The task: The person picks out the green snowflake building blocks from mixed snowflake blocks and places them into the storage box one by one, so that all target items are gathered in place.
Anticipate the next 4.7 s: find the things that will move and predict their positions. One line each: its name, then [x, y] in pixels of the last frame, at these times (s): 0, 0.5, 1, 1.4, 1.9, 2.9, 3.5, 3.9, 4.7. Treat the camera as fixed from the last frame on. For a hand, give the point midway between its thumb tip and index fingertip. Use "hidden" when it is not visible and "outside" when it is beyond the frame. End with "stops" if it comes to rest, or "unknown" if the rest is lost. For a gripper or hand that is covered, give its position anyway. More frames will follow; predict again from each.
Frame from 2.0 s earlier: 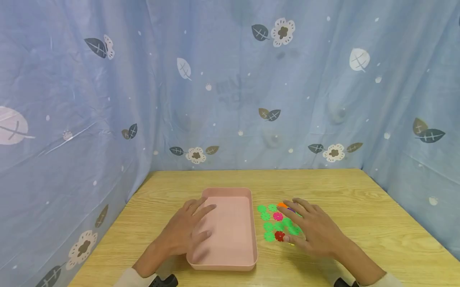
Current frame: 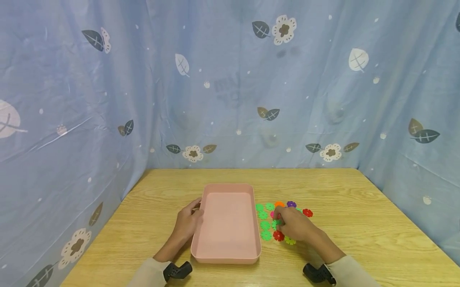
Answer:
green snowflake block: [276, 225] [277, 224] [271, 217] [252, 205] [239, 199] [220, 210] [213, 213] [208, 213] [208, 214]
right hand: [277, 226] [277, 226] [272, 218] [253, 205] [240, 199] [222, 210] [216, 215] [213, 215] [223, 205]

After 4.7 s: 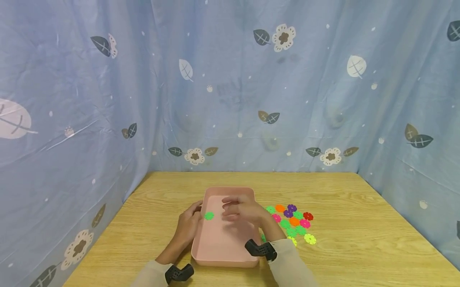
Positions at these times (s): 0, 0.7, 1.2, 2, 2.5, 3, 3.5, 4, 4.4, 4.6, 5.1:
green snowflake block: [271, 210] [271, 210] [271, 210] [271, 210] [271, 209] [271, 203] [256, 189] [234, 195] [227, 208] [225, 213] [221, 216]
right hand: [225, 207] [254, 193] [269, 194] [272, 205] [273, 209] [271, 203] [257, 190] [236, 195] [231, 208] [228, 212] [225, 216]

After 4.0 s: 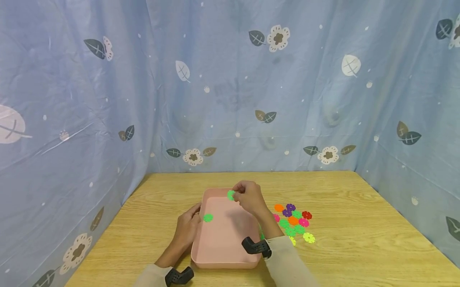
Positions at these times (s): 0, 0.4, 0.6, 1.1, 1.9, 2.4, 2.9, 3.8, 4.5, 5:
green snowflake block: [231, 195] [225, 209] [223, 213] [219, 216] stops
right hand: [234, 195] [229, 208] [226, 212] [223, 216] [222, 217] [221, 215] [229, 202] [255, 196] [258, 208] [258, 209]

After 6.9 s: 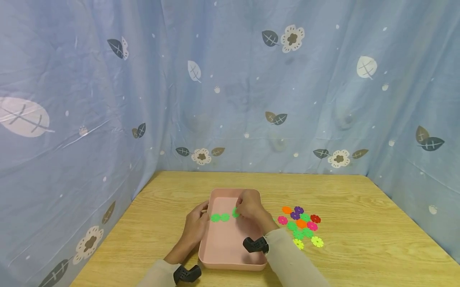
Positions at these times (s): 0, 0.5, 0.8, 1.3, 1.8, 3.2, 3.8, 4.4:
green snowflake block: [271, 220] [271, 220] [271, 220] [271, 220] [271, 220] [271, 220] [270, 218] [267, 203]
right hand: [238, 213] [239, 217] [239, 219] [237, 218] [243, 207] [271, 222] [273, 221] [269, 204]

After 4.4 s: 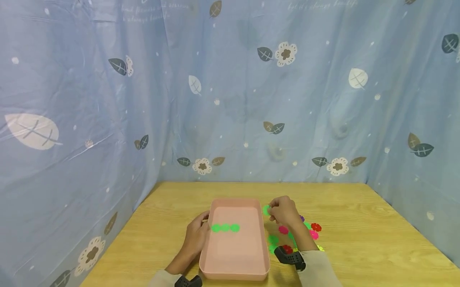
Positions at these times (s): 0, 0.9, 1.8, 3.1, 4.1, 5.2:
green snowflake block: [267, 210] [245, 219] [245, 227] [241, 221] stops
green snowflake block: [274, 240] [274, 240] [274, 240] [274, 240] [274, 240] [270, 228]
right hand: [269, 211] [248, 217] [249, 220] [246, 202] [267, 228] [271, 229]

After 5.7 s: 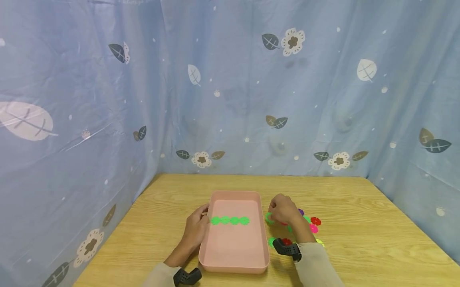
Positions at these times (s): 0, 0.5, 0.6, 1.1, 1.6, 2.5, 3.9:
green snowflake block: [270, 218] [264, 203] [262, 204] [256, 215] [255, 222] stops
right hand: [272, 218] [265, 202] [264, 203] [257, 214] [257, 220] [256, 213] [274, 234]

